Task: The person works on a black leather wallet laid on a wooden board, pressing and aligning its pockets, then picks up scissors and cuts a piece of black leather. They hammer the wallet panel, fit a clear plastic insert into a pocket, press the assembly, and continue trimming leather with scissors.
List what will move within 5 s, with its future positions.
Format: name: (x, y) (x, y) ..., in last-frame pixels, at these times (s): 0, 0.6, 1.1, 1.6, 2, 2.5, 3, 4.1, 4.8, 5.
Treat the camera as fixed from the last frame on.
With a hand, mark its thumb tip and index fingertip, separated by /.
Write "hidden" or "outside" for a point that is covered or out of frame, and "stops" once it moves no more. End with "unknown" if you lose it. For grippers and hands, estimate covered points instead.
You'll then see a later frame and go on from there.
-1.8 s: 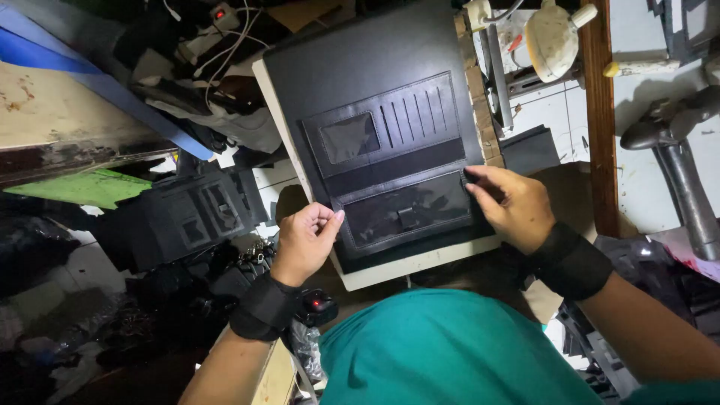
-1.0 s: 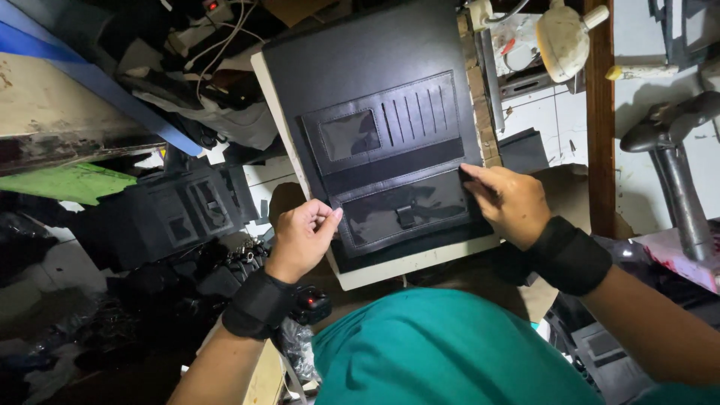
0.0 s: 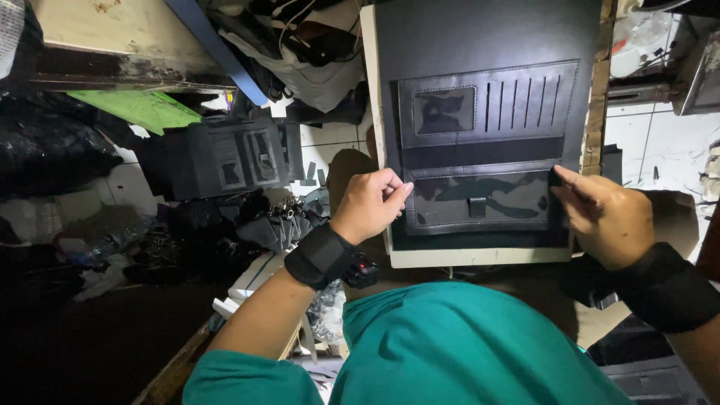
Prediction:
black leather wallet panel with card slots and clear pocket: (484, 124) (486, 123) (481, 119) (482, 125) (485, 123) (479, 138) (475, 124) stops
left hand: (411, 187)/(400, 198) (411, 185)/(397, 199) (410, 188)/(403, 196) (406, 191)/(400, 198) (413, 190)/(390, 200) (418, 225)/(416, 179) (421, 228)/(425, 186) (438, 256)/(480, 222) (484, 206)/(520, 196) (482, 200)/(524, 195)
right hand: (561, 194)/(555, 170) (561, 195)/(555, 172) (557, 202)/(550, 180) (553, 198)/(548, 181) (555, 200)/(552, 177) (542, 223)/(553, 181) (545, 215)/(548, 180) (526, 246)/(520, 223) outside outside

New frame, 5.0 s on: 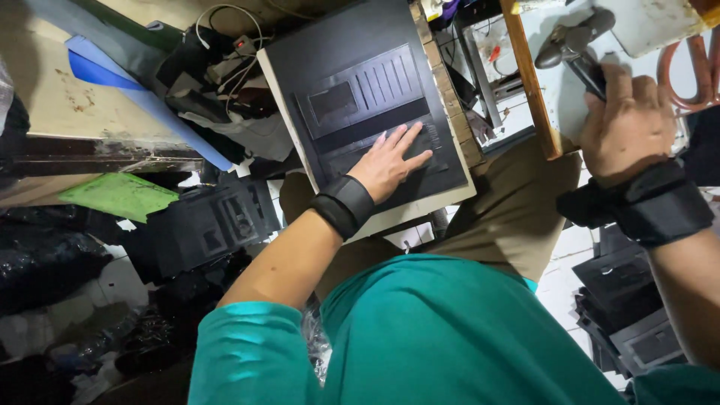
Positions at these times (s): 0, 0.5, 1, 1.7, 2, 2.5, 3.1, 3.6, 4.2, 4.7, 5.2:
hammer with dark handle: (589, 74) (456, 130) (455, 130) (461, 155) (465, 166) (439, 169) (404, 178) (378, 185) (327, 150) (335, 165) (350, 186)
left hand: (402, 169)/(430, 153) (409, 169)/(430, 157) (413, 165)/(426, 159) (400, 175)/(430, 151) (399, 178)/(428, 152) (354, 154)/(373, 136) (348, 157)/(376, 134) (346, 188)/(332, 130) (344, 206)/(339, 182) (345, 218)/(338, 203) (325, 222)/(319, 217)
right hand: (596, 98)/(610, 65) (462, 146)/(457, 118) (469, 154)/(458, 120) (489, 178)/(463, 143) (490, 187)/(464, 153) (471, 183)/(437, 160) (430, 186)/(402, 170) (404, 190)/(376, 174) (343, 155)/(323, 139) (349, 172)/(334, 155) (367, 192)/(347, 179)

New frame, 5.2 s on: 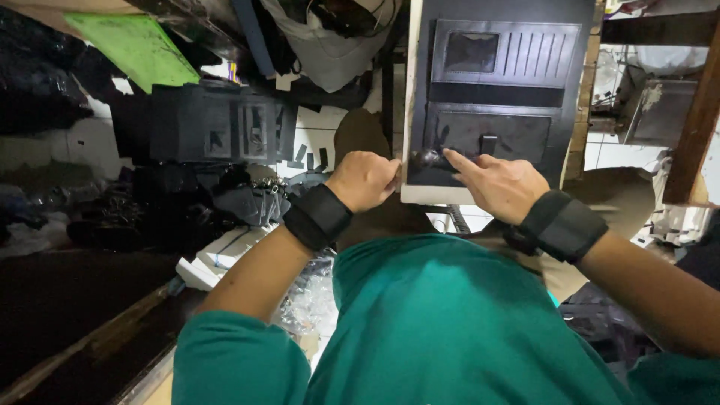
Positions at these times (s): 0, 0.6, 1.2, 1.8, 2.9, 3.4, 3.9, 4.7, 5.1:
black leather wallet panel with card slots and clear pocket: (501, 70) (501, 70) (501, 70) (501, 70) (494, 37) (219, 167) (134, 158) (173, 162) hidden
hammer with dark handle: (446, 162) (478, 153) outside outside hidden hidden hidden hidden outside
left hand: (394, 183)/(389, 175) (401, 179)/(405, 163) (457, 184)/(456, 176) (450, 180)/(441, 185) (448, 100)/(465, 89) (157, 166)/(112, 190) (37, 165)/(26, 175) (342, 159)/(332, 163) (425, 136)/(424, 117)
right hand: (462, 177)/(449, 153) (499, 175)/(489, 145) outside outside (559, 92)/(580, 106) (506, 108)/(506, 73) (495, 148)/(489, 121) (508, 159)/(507, 136) (642, 195)/(638, 183)

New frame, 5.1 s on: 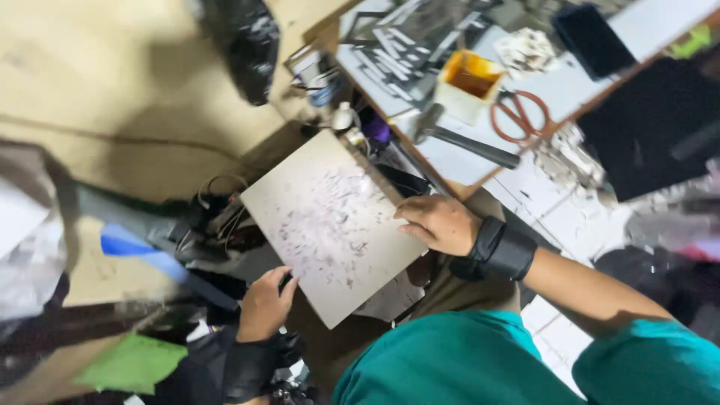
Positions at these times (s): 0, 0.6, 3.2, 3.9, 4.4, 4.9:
black leather wallet panel with card slots: hidden (545, 224) (549, 253) (554, 260) (535, 284) (486, 290)
left hand: (297, 279)/(291, 268) (471, 206)/(475, 178) unknown
right hand: (398, 225)/(395, 220) (555, 207)/(560, 207) (548, 232)/(548, 237) (543, 247)/(547, 246) (524, 288)/(523, 276) (535, 321)/(523, 270)

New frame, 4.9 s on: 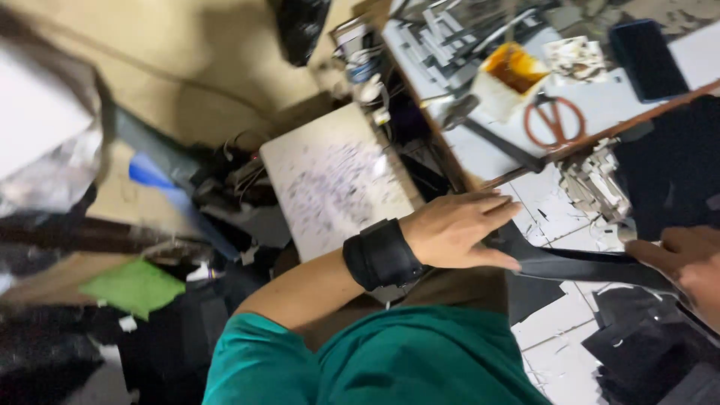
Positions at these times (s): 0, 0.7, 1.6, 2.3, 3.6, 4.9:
black leather wallet panel with card slots: (574, 268) (332, 195) (349, 195) (349, 195) (348, 185) (345, 201)
scissors with orange-red handles: (544, 108) (544, 108) (544, 108) (544, 108) (544, 108) (592, 197)
left hand: (511, 269)/(518, 201) (314, 250)/(315, 249) (346, 258)/(338, 236) (340, 281)/(352, 240) (376, 213)/(378, 202) (393, 201)/(387, 201)
right hand: (637, 307)/(627, 247) (274, 207)/(276, 206) (417, 242)/(408, 228) (429, 243)/(420, 225) (466, 179)/(471, 166) (554, 205)/(560, 187)

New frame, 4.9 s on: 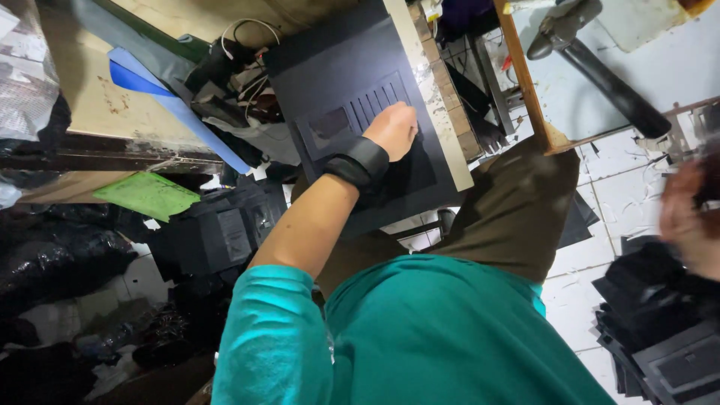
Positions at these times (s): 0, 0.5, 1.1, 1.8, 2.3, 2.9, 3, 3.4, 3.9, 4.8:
scissors with orange-red handles: (706, 186) (466, 167) (462, 168) (412, 182) (370, 199) (370, 197) (370, 197) (363, 198) (361, 195) hidden
left hand: (415, 128)/(409, 126) (419, 129)/(410, 130) (423, 126)/(409, 133) (329, 162)/(326, 157) (328, 188)/(321, 183) (327, 186)/(319, 183) (328, 188)/(320, 183) (328, 185)/(322, 185) (328, 186)/(321, 184) (335, 105)/(327, 89)
right hand: (642, 184)/(657, 158) (478, 195)/(474, 159) (473, 193)/(470, 157) (434, 206)/(419, 174) (396, 216)/(375, 187) (396, 217)/(375, 187) (395, 217)/(375, 187) (391, 215)/(370, 187) (391, 206)/(368, 189) unknown

